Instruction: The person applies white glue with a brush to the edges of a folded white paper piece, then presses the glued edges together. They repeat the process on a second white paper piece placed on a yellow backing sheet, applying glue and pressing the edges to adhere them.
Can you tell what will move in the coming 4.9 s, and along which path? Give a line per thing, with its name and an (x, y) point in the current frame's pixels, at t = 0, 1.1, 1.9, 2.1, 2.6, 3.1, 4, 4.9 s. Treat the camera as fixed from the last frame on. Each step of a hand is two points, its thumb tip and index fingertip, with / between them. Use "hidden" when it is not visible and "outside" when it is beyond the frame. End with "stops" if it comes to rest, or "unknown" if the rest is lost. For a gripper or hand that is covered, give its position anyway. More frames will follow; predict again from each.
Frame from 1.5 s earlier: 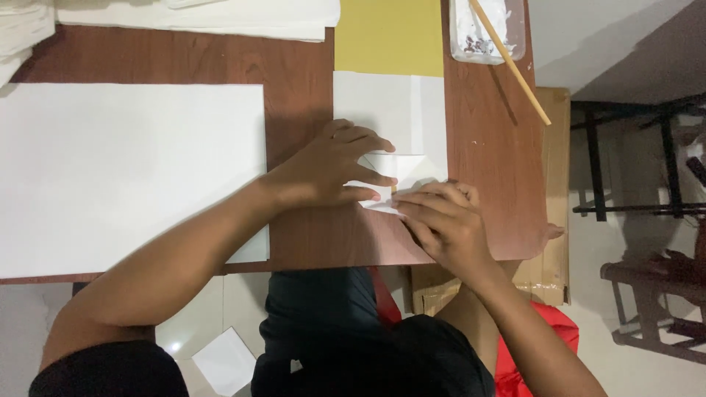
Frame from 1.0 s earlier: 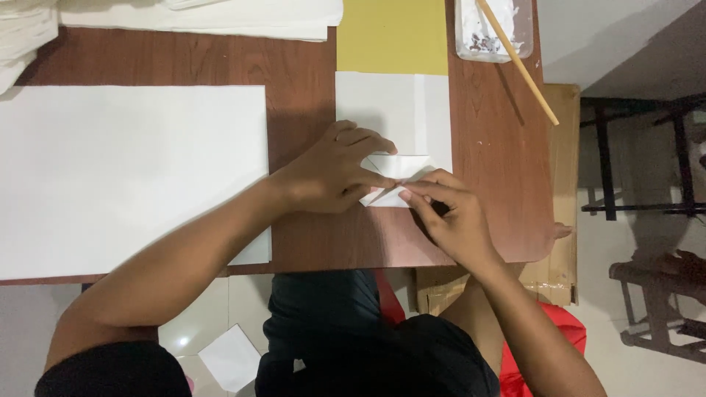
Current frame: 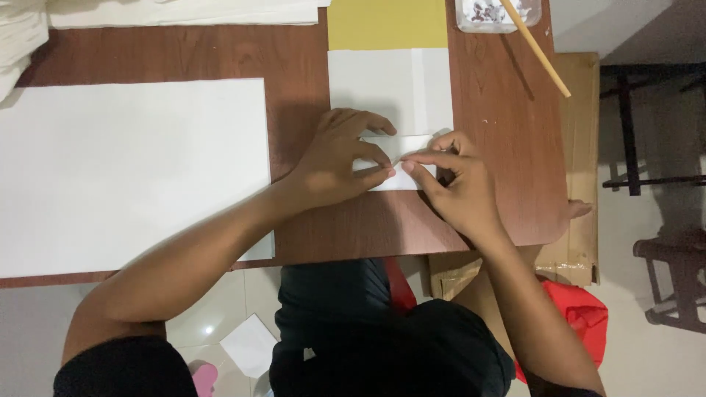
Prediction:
yellow cardboard template: (387, 25) (387, 25) (387, 25) (387, 25) (387, 25) (387, 25) (387, 25) (398, 35)
left hand: (391, 173)/(387, 172) (388, 169)/(389, 162) (387, 182)/(390, 173) (382, 193)/(390, 170) (386, 188)/(391, 171) (378, 191)/(389, 169) (387, 173)/(395, 148) (378, 223)/(378, 186)
right hand: (406, 164)/(406, 160) (408, 165)/(413, 168) (401, 166)/(420, 158) (403, 176)/(419, 160) (405, 177)/(420, 163) (420, 189)/(438, 151) (399, 173)/(406, 139) (410, 219)/(417, 196)

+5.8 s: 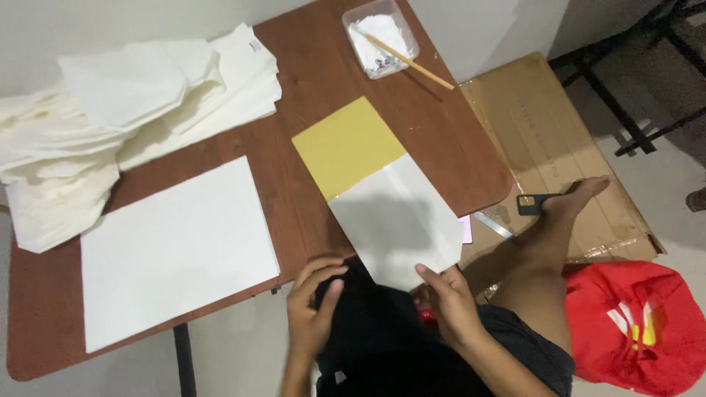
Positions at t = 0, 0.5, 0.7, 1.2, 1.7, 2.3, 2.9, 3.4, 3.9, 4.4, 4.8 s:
folded white paper bag: (397, 224) (351, 319) (354, 335) (485, 275) (578, 183) (466, 170) (278, 193) hidden hidden hidden hidden
yellow cardboard template: (349, 149) (208, 301) (187, 336) (91, 396) (325, 197) (335, 161) stops
white paper sheet: (179, 251) (179, 251) (179, 251) (179, 251) (179, 251) (179, 251) (179, 251) (179, 251) (179, 251) (188, 245) (216, 235)
left hand: (341, 280)/(348, 268) (230, 341)/(216, 305) (210, 386)/(197, 340) outside (261, 169)/(241, 156) (415, 302)/(401, 270) (291, 266)/(291, 296) (109, 116)/(68, 125) (282, 284)/(258, 234) (236, 268)/(236, 271) (214, 255)/(199, 280)
right hand: (418, 267)/(419, 247) (417, 349)/(423, 359) (425, 370)/(435, 381) (535, 347)/(528, 322) (571, 274)/(574, 219) (444, 257)/(457, 238) (412, 253)/(397, 275) (450, 255)/(438, 262) (464, 253)/(455, 258) (449, 247)/(445, 248) (454, 247)/(448, 249)

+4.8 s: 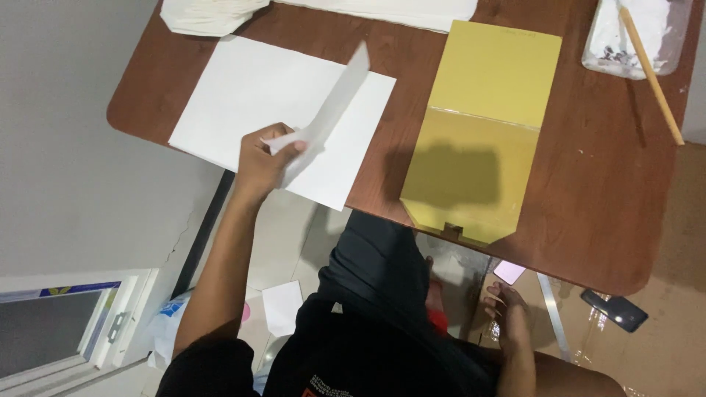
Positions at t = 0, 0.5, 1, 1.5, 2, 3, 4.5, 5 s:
yellow cardboard template: (482, 130) (482, 130) (485, 139) (530, 122) (540, 97) (530, 134) (503, 139) (500, 130)
white paper sheet: (309, 119) (270, 120) (298, 166) (340, 169) (399, 164) (432, 214) (460, 176) (460, 176)
left hand: (305, 141)/(279, 153) (324, 176)/(316, 169) (385, 189)/(367, 197) (405, 196)/(412, 190) (442, 208)/(472, 196) (427, 205)/(445, 162) (360, 190)/(365, 154) (359, 186)/(364, 155)
right hand: (504, 287)/(496, 283) (495, 292)/(497, 309) (470, 251)/(472, 243) (615, 253)/(612, 232) (631, 241)/(628, 224) (588, 232)/(573, 214) (500, 251)/(512, 230) (498, 247)/(506, 228)

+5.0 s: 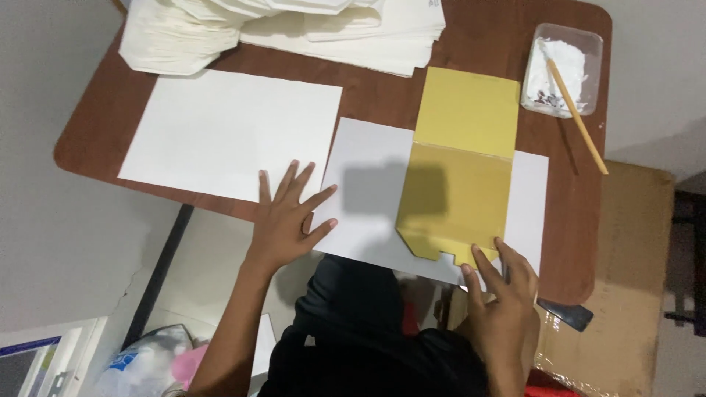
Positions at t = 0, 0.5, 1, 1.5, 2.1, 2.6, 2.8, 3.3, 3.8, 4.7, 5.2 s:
yellow cardboard template: (460, 165) (456, 167) (453, 165) (455, 163) (458, 163) (456, 161) (458, 161) (464, 113) stops
white paper sheet: (425, 203) (425, 203) (425, 203) (425, 203) (425, 203) (425, 203) (425, 203) (425, 203) (428, 208) (457, 207) (462, 207)
left hand: (336, 221)/(339, 190) (338, 225)/(339, 191) (337, 224)/(339, 188) (337, 225)/(339, 189) (337, 224)/(339, 190) (337, 224)/(339, 190) (337, 225)/(339, 189) (319, 274)/(324, 281) (337, 239)/(327, 266) (459, 274)/(457, 272) (456, 271)/(462, 259)
right hand: (467, 270)/(472, 252) (475, 265)/(477, 243) (471, 259)/(477, 237) (465, 261)/(476, 241) (476, 263)/(481, 236) (461, 256)/(471, 226) (461, 257)/(469, 227) (477, 250)/(475, 226) (466, 253)/(475, 227) (488, 255)/(494, 220) (482, 242)/(479, 228)

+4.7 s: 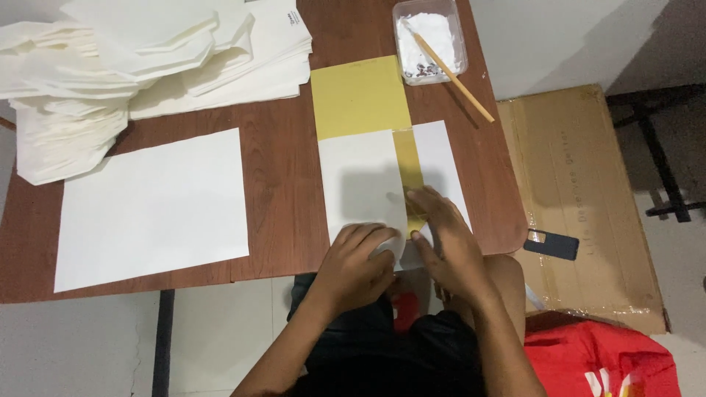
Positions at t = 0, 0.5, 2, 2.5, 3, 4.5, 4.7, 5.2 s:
left hand: (394, 260)/(390, 260) (387, 259)/(388, 247) (317, 165)/(315, 132) (317, 164)/(315, 132) (320, 155)/(317, 133) (336, 177)/(342, 141) (335, 177)/(342, 142) (329, 177)/(337, 140)
right hand: (413, 233)/(406, 199) (402, 223)/(399, 210) (384, 267)/(379, 269) (385, 269)/(380, 271) (382, 263)/(373, 246) (366, 183)/(362, 163) (349, 183)/(345, 159) (345, 266)/(309, 203)

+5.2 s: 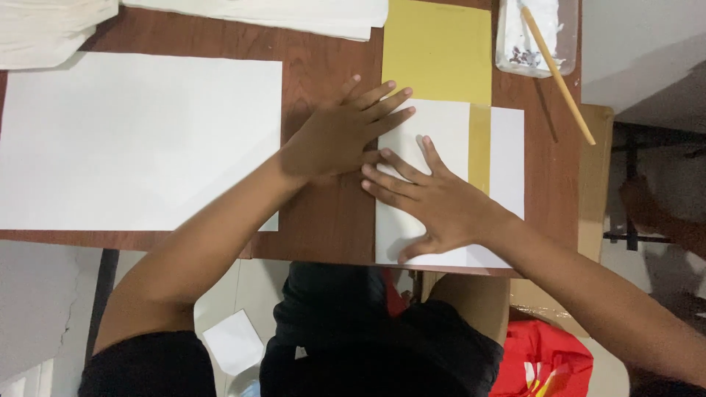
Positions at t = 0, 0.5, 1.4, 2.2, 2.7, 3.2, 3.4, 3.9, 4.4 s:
white paper sheet: (443, 182) (442, 183) (445, 185) (452, 190) (459, 191) (455, 188) (452, 186) (443, 193) (443, 193)
wooden glue brush: (556, 72) (556, 72) (556, 72) (556, 72) (556, 72) (556, 72) (556, 72) (556, 72) (601, 18)
left hand: (388, 156)/(409, 114) (396, 160)/(411, 111) (396, 155)/(411, 111) (394, 156)/(411, 112) (398, 155)/(413, 111) (446, 164)/(452, 104) (443, 160)/(448, 102) (436, 164)/(447, 110) (427, 146)/(442, 110)
right hand: (395, 265)/(365, 185) (408, 337)/(363, 250) (420, 218)/(419, 138) (376, 305)/(358, 231) (359, 321)/(370, 264) (363, 319)/(374, 269) (382, 310)/(388, 271) (570, 208)/(594, 192) (640, 40)/(645, 20)

